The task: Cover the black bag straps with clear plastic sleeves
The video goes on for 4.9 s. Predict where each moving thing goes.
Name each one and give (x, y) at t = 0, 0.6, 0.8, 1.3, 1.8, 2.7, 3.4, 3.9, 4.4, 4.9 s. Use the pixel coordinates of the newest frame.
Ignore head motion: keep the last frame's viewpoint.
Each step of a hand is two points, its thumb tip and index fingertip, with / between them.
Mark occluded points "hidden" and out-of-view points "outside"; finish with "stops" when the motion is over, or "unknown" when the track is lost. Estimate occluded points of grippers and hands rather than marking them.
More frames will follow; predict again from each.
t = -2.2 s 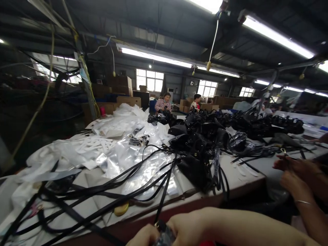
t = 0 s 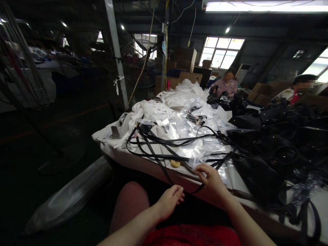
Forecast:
clear plastic sleeve: (197, 166) (206, 202) (204, 202) (201, 201) (192, 183) (199, 207) (201, 205) (194, 202) (183, 199) (175, 199)
left hand: (184, 187)/(185, 194) (195, 232)/(193, 239) (187, 226)/(189, 207) (195, 178)/(196, 180) (195, 181)/(194, 183) (203, 203)/(199, 203) (206, 211)/(201, 218) (200, 201)/(196, 208) (188, 210)/(183, 209) (177, 197)/(180, 207)
right hand: (197, 171)/(195, 175) (219, 165)/(208, 161) (216, 167)/(212, 162) (195, 191)/(196, 169) (192, 192)/(193, 177) (197, 191)/(196, 193) (202, 195)/(206, 203) (198, 198)/(196, 200) (179, 197)/(190, 201) (166, 159)/(164, 156)

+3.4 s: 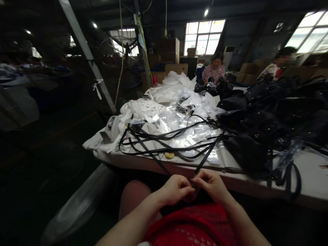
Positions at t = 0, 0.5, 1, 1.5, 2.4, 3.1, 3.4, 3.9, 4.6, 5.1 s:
clear plastic sleeve: (193, 187) (186, 187) (176, 186) (170, 188) (163, 173) (181, 177) (185, 194) (178, 189) (180, 191) (180, 181)
black bag strap with gold clasps: hidden hidden hidden (157, 152) hidden (196, 162) (204, 163) (201, 167) (196, 174) (197, 169)
left hand: (197, 192)/(194, 199) (190, 184)/(189, 192) (180, 195)/(178, 195) (171, 186)/(175, 193) (163, 162)/(164, 172) (179, 177)/(180, 186) (187, 194)/(188, 205) (180, 185)/(179, 191) (182, 190)/(187, 194) (183, 174)/(182, 187)
right hand: (193, 179)/(197, 185) (189, 182)/(189, 184) (172, 185)/(183, 186) (159, 154)/(157, 151) unknown

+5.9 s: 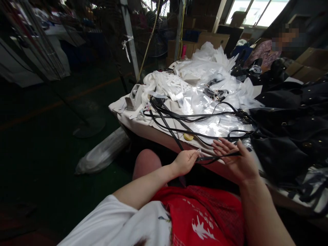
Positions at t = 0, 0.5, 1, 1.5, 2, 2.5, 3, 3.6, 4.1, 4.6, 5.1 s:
clear plastic sleeve: (198, 156) (194, 155) (211, 156) (205, 161) (193, 161) (213, 160) (212, 151) (220, 159) (218, 165) (219, 173) (231, 175)
black bag strap with gold clasps: (219, 158) (218, 156) (217, 156) (218, 158) (217, 159) (230, 149) (238, 142) (277, 122) (281, 130) (274, 138) (276, 138)
left hand: (202, 152)/(200, 163) (195, 152)/(193, 160) (209, 152)/(209, 161) (204, 156)/(201, 166) (193, 155)/(191, 164) (214, 155)/(211, 166) (216, 142)/(217, 152) (262, 118)/(257, 137) (264, 155)/(252, 138) (262, 172)/(256, 155) (278, 178)/(273, 156)
right hand: (230, 140)/(216, 140) (233, 141)/(228, 139) (240, 140)/(241, 146) (243, 137)/(244, 149) (238, 138)/(237, 141) (233, 132)/(228, 131) (273, 114)/(263, 114) outside/(306, 78) (313, 102)/(281, 101) (294, 107)/(261, 111) (287, 111)/(250, 118)

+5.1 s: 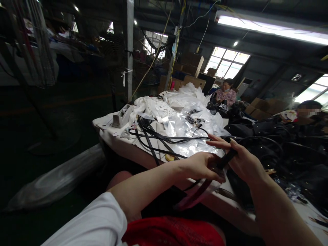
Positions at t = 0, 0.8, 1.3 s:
clear plastic sleeve: (200, 191) (200, 184) (205, 182)
left hand: (229, 190)/(227, 173) (219, 157)/(212, 161) (230, 171)/(217, 159)
right hand: (231, 139)/(211, 143) (236, 133)/(215, 138) (242, 134)/(220, 134)

